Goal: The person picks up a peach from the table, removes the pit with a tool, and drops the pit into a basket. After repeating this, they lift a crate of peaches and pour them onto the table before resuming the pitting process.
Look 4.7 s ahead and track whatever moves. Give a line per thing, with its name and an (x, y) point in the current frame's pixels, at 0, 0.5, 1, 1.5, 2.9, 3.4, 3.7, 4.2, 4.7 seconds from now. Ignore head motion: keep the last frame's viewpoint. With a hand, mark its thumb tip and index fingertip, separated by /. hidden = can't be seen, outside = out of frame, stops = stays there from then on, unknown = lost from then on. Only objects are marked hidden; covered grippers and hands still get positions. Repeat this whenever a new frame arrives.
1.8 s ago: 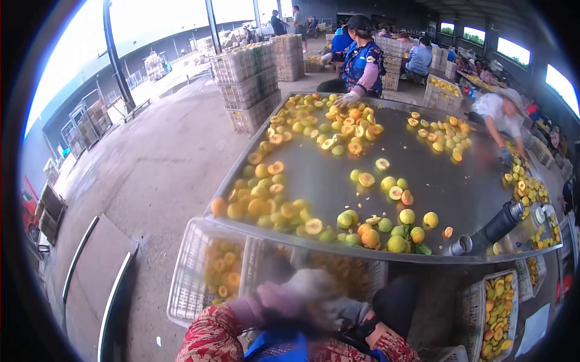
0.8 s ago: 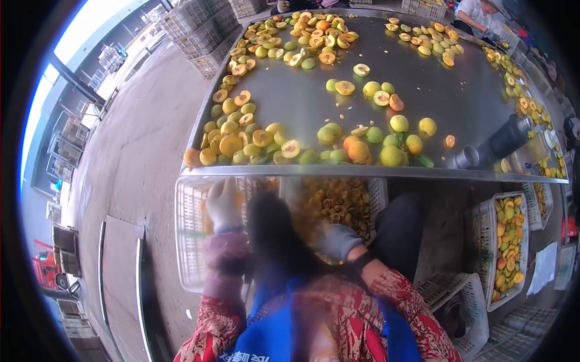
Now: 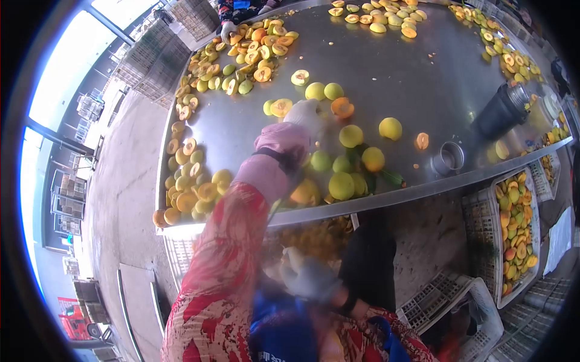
yellow-green peach half: (319, 110) (235, 257) (249, 257) (251, 259) (262, 263) hidden hidden hidden hidden
orange peach half: (304, 192) (304, 192) (304, 192) (304, 192) (304, 192) (304, 192) (309, 191) (254, 234) (255, 249)
left hand: (325, 126)/(321, 118) (222, 238)/(234, 232) (247, 245)/(249, 240) (237, 238)/(254, 242) (257, 243)/(272, 258) (192, 237)/(186, 233) (305, 193)/(302, 173) (232, 225)/(251, 217) (232, 239)/(254, 237)
right hand: (280, 269)/(291, 264) (262, 276)/(267, 270) (258, 272)/(266, 266) (259, 273)/(266, 270) (279, 291)/(283, 294) (284, 277)/(288, 261) (285, 272)/(285, 260) (269, 266)/(271, 264) (261, 272)/(264, 266)

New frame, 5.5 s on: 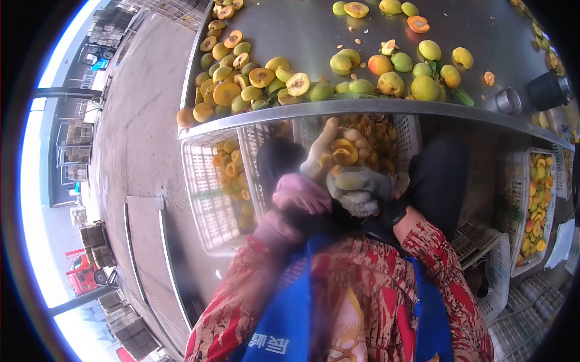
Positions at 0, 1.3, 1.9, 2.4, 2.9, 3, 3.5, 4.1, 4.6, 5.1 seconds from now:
small metal pitting tool: (334, 169) hidden (339, 157) (339, 151) (339, 152) (340, 153) (340, 152) (339, 150) hidden hidden
yellow peach half: (430, 51) (366, 54) (322, 140) (327, 136) (328, 140) (328, 142) (328, 146) (327, 140) (329, 140) hidden
left hand: (333, 121)/(352, 137) (362, 36)/(375, 40) (306, 125)/(321, 116) (322, 120)/(326, 117) (313, 128)/(322, 122) (314, 127)/(324, 124) (315, 123)/(325, 127) (308, 121)/(324, 122) (315, 118)/(330, 124) (350, 150)/(350, 150)
right hand: (341, 180)/(340, 193) (364, 164)/(367, 160) (334, 167)/(335, 166) (333, 162)/(331, 166) (331, 161)/(336, 155) (331, 162)/(336, 156) (327, 171)/(325, 162) (334, 160)/(339, 144) (331, 171)/(326, 160) (345, 187)/(345, 192)

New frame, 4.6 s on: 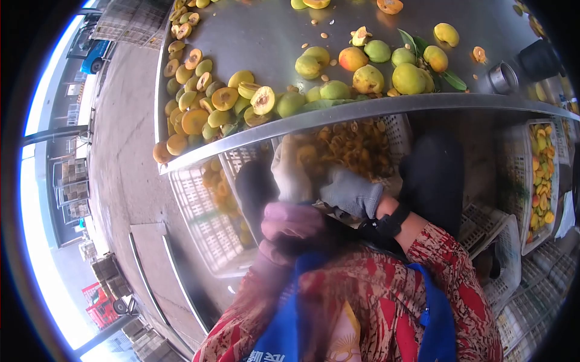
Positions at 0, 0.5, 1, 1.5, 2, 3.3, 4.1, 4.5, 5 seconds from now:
small metal pitting tool: hidden hidden hidden hidden (342, 153) (318, 170) hidden hidden (324, 196)
yellow peach half with red pit: (317, 3) (317, 3) (317, 3) (317, 3) outside (304, 157) (305, 165) (293, 171) (274, 179)
left hand: (287, 137)/(305, 139) (331, 168)/(331, 167) (198, 180)/(188, 174) outside (333, 7)/outside (278, 149)/(294, 141) (291, 148)/(303, 149) (326, 155)/(328, 159) (237, 162)/(260, 159)
right hand: (314, 190)/(308, 178) (333, 205)/(333, 209) (330, 207)/(336, 193) (339, 179)/(345, 174) (342, 175)/(348, 164) (312, 185)/(319, 178) (310, 195)/(310, 195) (328, 205)/(334, 211) (326, 219)/(332, 222)

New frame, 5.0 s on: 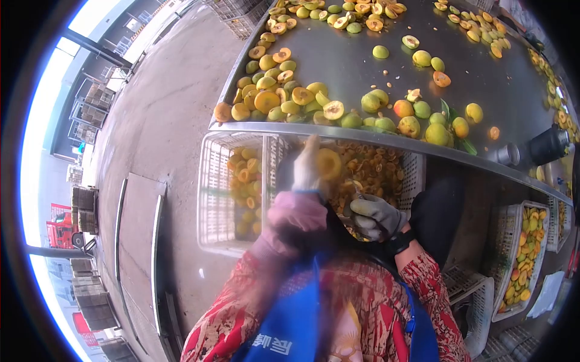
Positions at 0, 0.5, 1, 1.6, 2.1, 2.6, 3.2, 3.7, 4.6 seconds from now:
small metal pitting tool: (357, 191) hidden hidden (356, 170) hidden hidden hidden hidden hidden
yellow peach half: (474, 113) (474, 113) (471, 98) (349, 159) (353, 161) (348, 169) (361, 175) hidden hidden
blemished yellow peach half: (409, 127) (409, 127) (409, 127) (409, 127) (409, 127) (409, 127) (409, 127) (409, 127) (381, 103)
left hand: (314, 136)/(326, 143) (425, 101)/(420, 89) (472, 107)/(472, 99) (337, 147)/(349, 141) (343, 143)/(352, 144) (348, 153)/(351, 155) (360, 158)/(369, 164) (275, 131)/(274, 128) (376, 87)/(394, 93)
right hand: (352, 209)/(355, 214) (349, 203)/(353, 202) (365, 197)/(368, 198) (351, 180)/(350, 176) (351, 179)/(348, 177) (348, 192)/(344, 195) (359, 198)/(361, 204) (357, 213)/(361, 200) (374, 185)/(372, 189)

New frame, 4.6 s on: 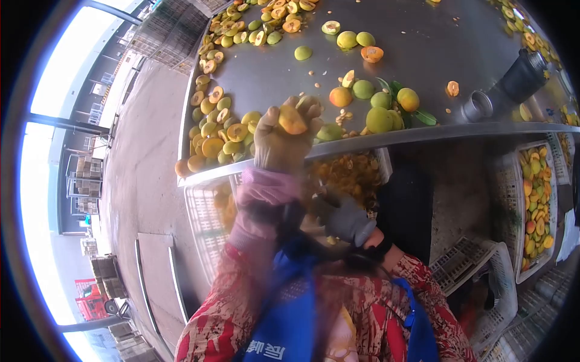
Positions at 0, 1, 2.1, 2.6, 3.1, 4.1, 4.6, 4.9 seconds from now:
small metal pitting tool: hidden (305, 198) (300, 209) (311, 204) (306, 190) hidden hidden hidden
blemished yellow peach half: (292, 119) (296, 186) (303, 195) hidden hidden hidden hidden hidden
yellow-green peach half: (347, 40) (347, 40) (347, 40) (347, 40) (347, 40) (347, 40) (344, 41) (271, 82)
pale peach half with pit: hidden hidden hidden hidden (260, 106) (268, 103) stops
left hand: (276, 108)/(303, 102) (277, 175)/(292, 171) (291, 176)/(305, 185) (200, 199)/(200, 195) (285, 124)/(289, 118) (324, 72)/(325, 65) (345, 45)/(340, 33) (254, 73)/(269, 65)
right hand: (315, 202)/(318, 205) (300, 210)/(306, 204) (304, 226)/(308, 230) (309, 217)/(312, 203) (309, 209)/(307, 197) (317, 181)/(318, 178) (313, 195)/(316, 190) (305, 198)/(303, 194)

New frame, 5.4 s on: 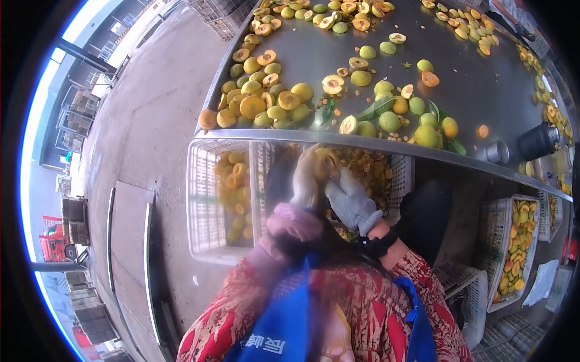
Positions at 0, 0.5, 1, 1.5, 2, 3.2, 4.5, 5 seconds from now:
yellow-green peach half: (325, 162) (325, 164) (326, 165) (328, 163) (332, 163) (332, 172) hidden hidden
pale peach half with pit: (333, 84) (333, 84) (333, 84) (333, 84) (333, 84) (333, 84) (340, 72) hidden
left hand: (310, 153)/(320, 146) (312, 148)/(315, 147) (312, 151)/(319, 149) (311, 150)/(324, 149) (324, 147)/(329, 147) (324, 162)/(333, 159) (345, 88)/(343, 76) (330, 175)/(338, 164)
right hand: (328, 182)/(333, 180) (323, 184)/(328, 177) (326, 184)/(329, 176) (328, 183)/(336, 176) (326, 187)/(329, 177) (335, 196)/(341, 185) (347, 194)/(347, 189) (335, 200)/(339, 187)

